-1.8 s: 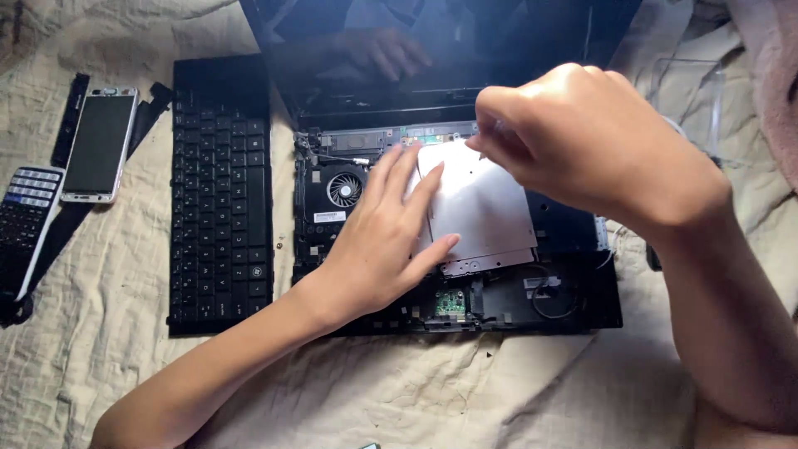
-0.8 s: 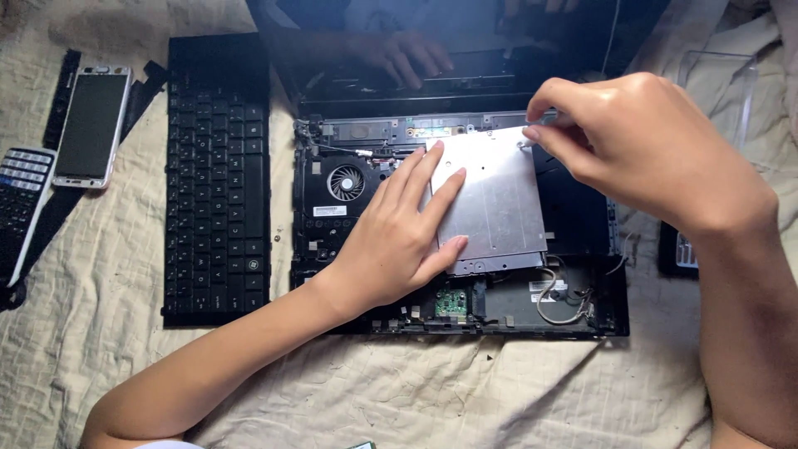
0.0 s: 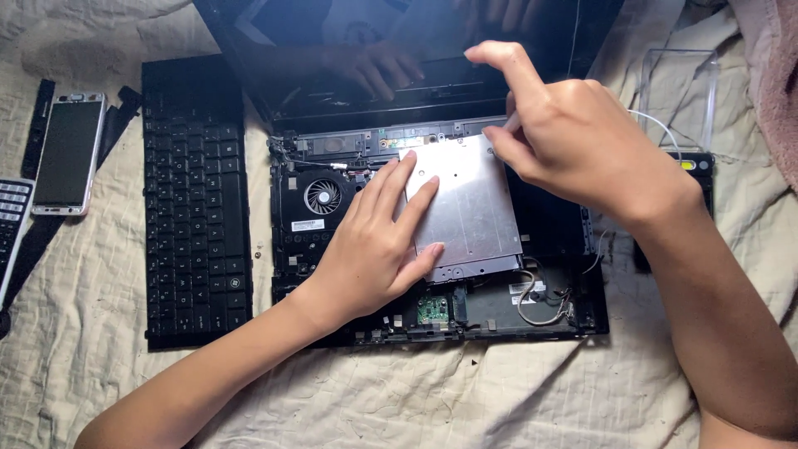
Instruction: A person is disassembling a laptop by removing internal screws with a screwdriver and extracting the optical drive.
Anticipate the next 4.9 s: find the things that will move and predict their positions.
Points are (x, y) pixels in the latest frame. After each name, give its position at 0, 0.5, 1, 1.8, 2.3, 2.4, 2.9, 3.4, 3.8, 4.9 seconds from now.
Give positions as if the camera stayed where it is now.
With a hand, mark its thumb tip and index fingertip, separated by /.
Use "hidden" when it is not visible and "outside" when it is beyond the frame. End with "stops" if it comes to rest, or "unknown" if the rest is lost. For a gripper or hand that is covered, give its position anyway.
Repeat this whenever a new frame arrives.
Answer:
small white screwdriver: (509, 127) (483, 158) (503, 137) (510, 132) (502, 122) hidden hidden hidden hidden hidden
left hand: (443, 245)/(434, 181) (443, 244)/(435, 179) (452, 256)/(435, 178) (459, 275)/(446, 182) (458, 272)/(445, 182) (459, 271)/(446, 182) (456, 265)/(445, 180) (461, 267)/(448, 179) (459, 266)/(449, 177) (468, 300)/(454, 187)
right hand: (495, 135)/(477, 66) (463, 177)/(485, 163) (500, 146)/(502, 142) (508, 133)/(515, 134) (496, 132)/(498, 121) (504, 144)/(488, 118) unknown

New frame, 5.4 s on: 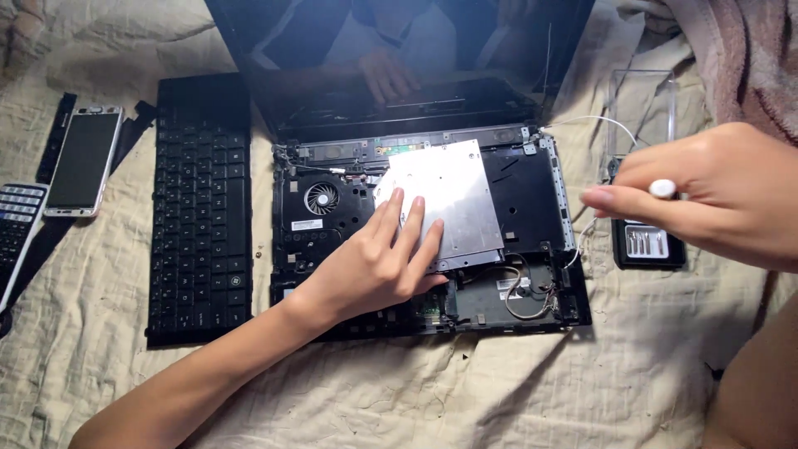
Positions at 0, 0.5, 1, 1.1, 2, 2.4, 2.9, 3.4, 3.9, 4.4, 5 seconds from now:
silver optical drive: (441, 206) (454, 216) (446, 199) (442, 199) (452, 172) (454, 192) (454, 193) (452, 202) stops
small white screwdriver: (661, 190) (572, 188) (573, 181) (573, 180) (575, 163) (553, 129) (544, 128) (521, 135) (516, 138) (523, 131) (549, 143)
left hand: (449, 275)/(440, 222) (446, 275)/(448, 234) (419, 228)/(422, 202) (409, 220)/(411, 196) (345, 191)/(347, 180) (370, 176)/(369, 196) (387, 194)/(386, 197) (392, 213)/(390, 189) (390, 212)/(387, 194) (391, 218)/(380, 190) (442, 278)/(457, 214)
right hand: (594, 198)/(641, 227) (537, 195)/(520, 191) (512, 184)/(455, 173) (516, 178)/(461, 176) (520, 186)/(511, 159) (511, 142)/(498, 152) (503, 143)/(490, 147) (487, 143)/(485, 158) (482, 141)/(476, 145) (489, 133)/(483, 139) (515, 157)/(531, 167)

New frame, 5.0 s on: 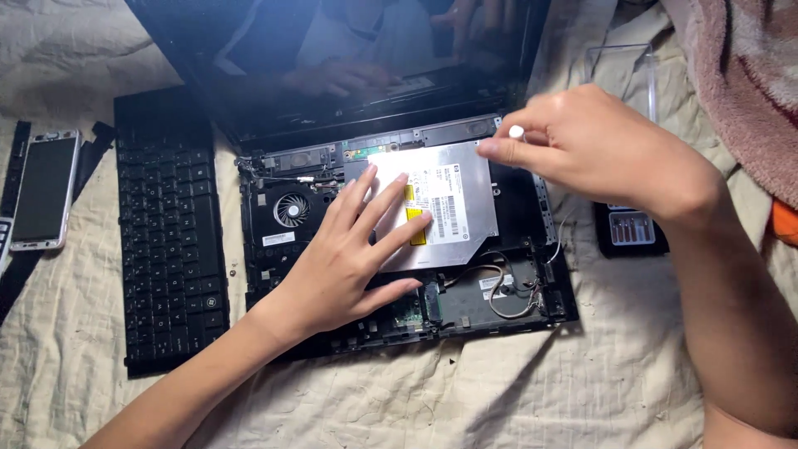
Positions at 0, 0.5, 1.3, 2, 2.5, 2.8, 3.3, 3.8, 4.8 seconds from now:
small white screwdriver: (517, 133) (527, 179) (508, 216) hidden hidden hidden hidden (500, 227) (503, 227)
right hand: (483, 152)/(502, 159) (500, 205)/(529, 201) (491, 226)/(526, 215) (482, 222)/(521, 216) (481, 226)/(474, 205) (491, 228)/(453, 202) (475, 239)/(483, 209) (488, 235)/(483, 213) (495, 233)/(493, 218)

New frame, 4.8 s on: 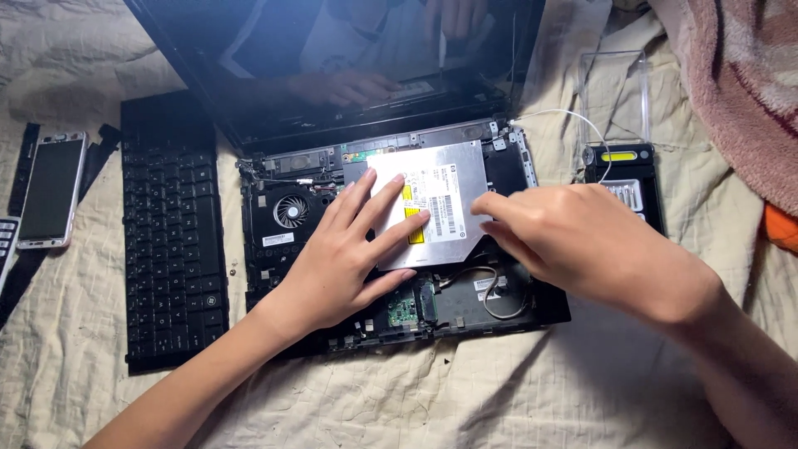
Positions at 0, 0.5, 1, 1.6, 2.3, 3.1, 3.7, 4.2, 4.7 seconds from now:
small white screwdriver: (498, 225) (499, 225) (499, 225) (504, 223) (503, 224) (522, 127) (519, 119) (370, 146) (369, 144)
right hand: (490, 231)/(488, 216) (505, 232)/(473, 209) (499, 234)/(480, 209) (491, 235)/(494, 220) (496, 233)/(491, 213) (506, 124)/(507, 124) (497, 117)/(500, 120) (358, 130)/(383, 126) (359, 126)/(379, 124)

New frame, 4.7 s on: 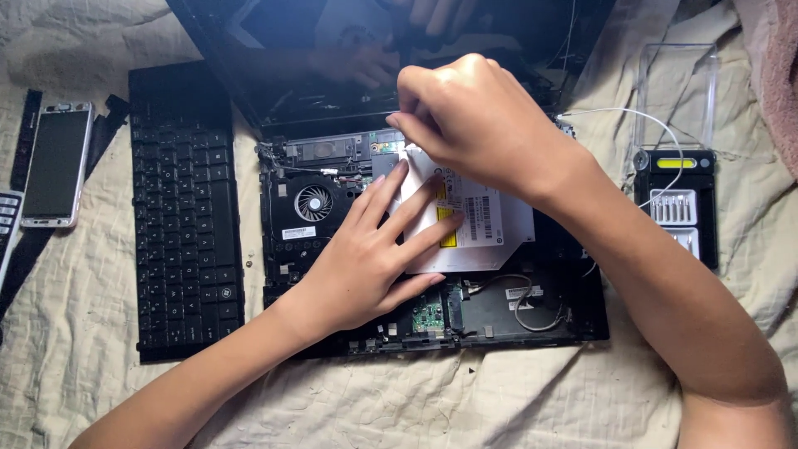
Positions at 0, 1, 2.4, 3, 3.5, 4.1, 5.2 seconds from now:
right hand: (397, 117)/(420, 116) (404, 146)/(353, 96) (381, 134)/(405, 118) (400, 136)/(396, 114) (387, 132)/(404, 117) (395, 137)/(394, 117) (456, 115)/(450, 101)

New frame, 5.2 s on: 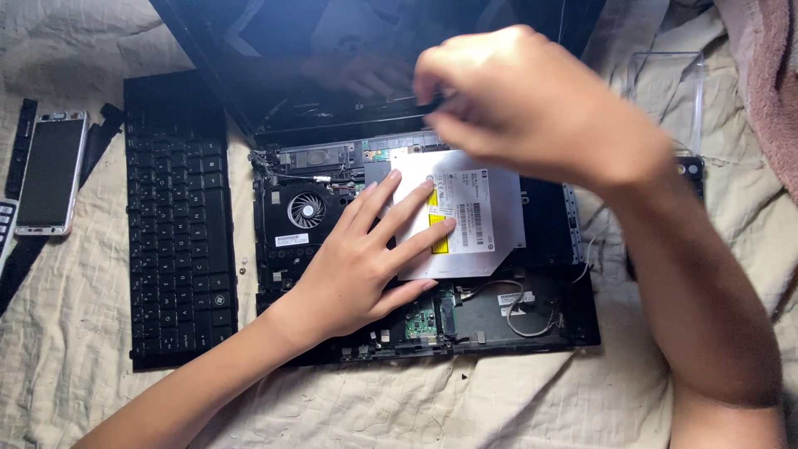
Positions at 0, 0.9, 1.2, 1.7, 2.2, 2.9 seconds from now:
small white screwdriver: hidden (507, 124) (494, 96) (562, 235) (554, 246) (551, 241)
left hand: (435, 282)/(452, 224) (434, 280)/(451, 222) (437, 281)/(453, 221) (465, 294)/(469, 172) (477, 284)/(480, 172) (472, 286)/(477, 188)
right hand: (444, 122)/(439, 109) (518, 100)/(500, 103) (492, 112)/(501, 118) (568, 232)/(550, 217) (564, 231)/(530, 195) (556, 234)/(527, 193)

